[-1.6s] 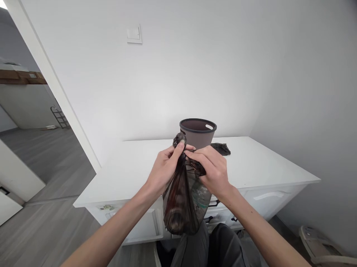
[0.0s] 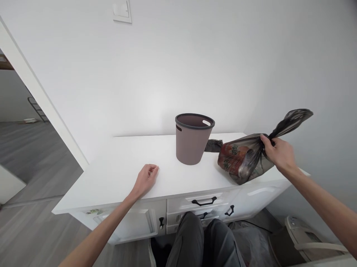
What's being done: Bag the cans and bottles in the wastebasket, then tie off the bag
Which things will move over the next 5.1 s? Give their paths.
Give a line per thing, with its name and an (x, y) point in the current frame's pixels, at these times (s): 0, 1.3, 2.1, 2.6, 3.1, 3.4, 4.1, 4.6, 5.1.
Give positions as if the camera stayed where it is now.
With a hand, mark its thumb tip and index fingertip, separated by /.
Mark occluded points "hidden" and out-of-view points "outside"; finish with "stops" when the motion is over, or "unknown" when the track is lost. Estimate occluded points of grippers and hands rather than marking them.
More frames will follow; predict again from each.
empty black trash bag: (214, 146) (214, 146) (214, 146) (214, 146) (214, 146) (214, 146) (214, 146) (213, 151) (202, 181)
left hand: (157, 167)/(158, 170) (161, 166)/(160, 171) (160, 166)/(159, 172) (160, 165)/(158, 171) (159, 167)/(158, 173) (159, 166)/(158, 173) (158, 165)/(158, 171) (159, 168)/(158, 174) (174, 194)/(172, 193)

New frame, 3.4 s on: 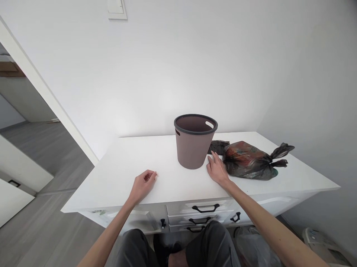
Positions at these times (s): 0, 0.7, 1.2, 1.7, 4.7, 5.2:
empty black trash bag: (219, 147) (219, 148) (217, 154) (197, 198) (195, 241) (201, 256)
left hand: (157, 172)/(157, 178) (156, 171)/(156, 177) (157, 174)/(157, 179) (166, 208)/(166, 204) (182, 231)/(184, 233) (159, 187)/(163, 192)
right hand: (210, 163)/(208, 157) (208, 159)/(206, 154) (211, 171)/(209, 164) (219, 223)/(209, 202) (217, 249)/(214, 219) unknown

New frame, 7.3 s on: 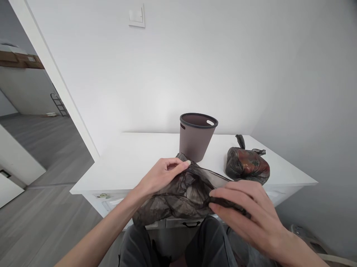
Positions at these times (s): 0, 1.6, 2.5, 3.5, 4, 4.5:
empty black trash bag: (184, 194) (218, 118) (202, 143) (191, 145) (187, 152) (188, 158)
mauve wastebasket with dark rim: (196, 138) (196, 138) (196, 138) (183, 161) (183, 165) (185, 167)
left hand: (192, 163)/(187, 177) (169, 56)/(168, 89) (193, 137)/(191, 120) (171, 116)/(170, 124) (162, 114)/(171, 125) (171, 169)/(159, 135)
right hand: (222, 203)/(214, 203) (219, 125)/(205, 107) (200, 137)/(195, 136) unknown

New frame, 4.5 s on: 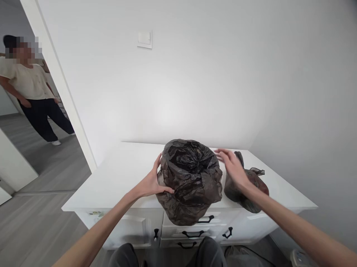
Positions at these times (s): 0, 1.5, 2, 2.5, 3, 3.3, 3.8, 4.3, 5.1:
empty black trash bag: (190, 178) (200, 151) (220, 143) (223, 143) stops
mauve wastebasket with dark rim: (186, 190) (196, 162) (216, 153) stops
left hand: (172, 191)/(161, 152) (147, 174)/(148, 180) (147, 174)/(148, 180) (147, 174)/(148, 180) (148, 176)/(148, 182) (148, 176)/(149, 183) (149, 178)/(146, 186) (149, 178)/(146, 185) (150, 175)/(147, 179)
right hand: (220, 154)/(211, 152) (203, 163)/(211, 161) (220, 149)/(223, 146) (212, 166)/(227, 148) (193, 187)/(198, 178) stops

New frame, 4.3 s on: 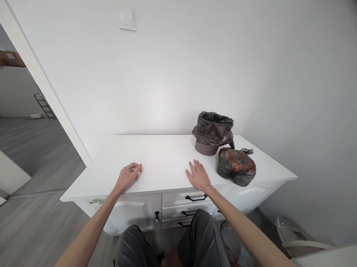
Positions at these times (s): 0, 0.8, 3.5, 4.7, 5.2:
black trash bag filled with cans and bottles: (236, 165) (236, 165) (236, 174) (165, 195) (167, 191)
left hand: (143, 165)/(141, 172) (144, 162)/(141, 167) (143, 160)/(141, 166) (163, 174)/(167, 168) (156, 156)/(150, 158)

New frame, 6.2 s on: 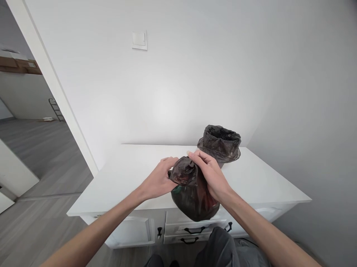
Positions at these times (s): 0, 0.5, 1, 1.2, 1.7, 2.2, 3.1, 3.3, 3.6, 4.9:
black trash bag filled with cans and bottles: (195, 193) (188, 191) (176, 153) (167, 164) (163, 175) (161, 180) (162, 186) (162, 189) stops
clear plastic bottle with green cap: hidden (173, 192) hidden hidden hidden (156, 176) (154, 182) (154, 184) (154, 184) (146, 186)
left hand: (185, 176)/(182, 174) (173, 152)/(172, 159) (158, 135)/(155, 138) (145, 153)/(142, 157) (140, 178)/(134, 181) unknown
right hand: (189, 153)/(197, 166) (208, 146)/(205, 152) (205, 129)/(200, 137) (193, 159)/(193, 165) (177, 186)/(178, 190) (180, 202)/(179, 206) (186, 197)/(186, 194) (198, 188)/(198, 185) (209, 180)/(209, 181) (209, 182)/(208, 183)

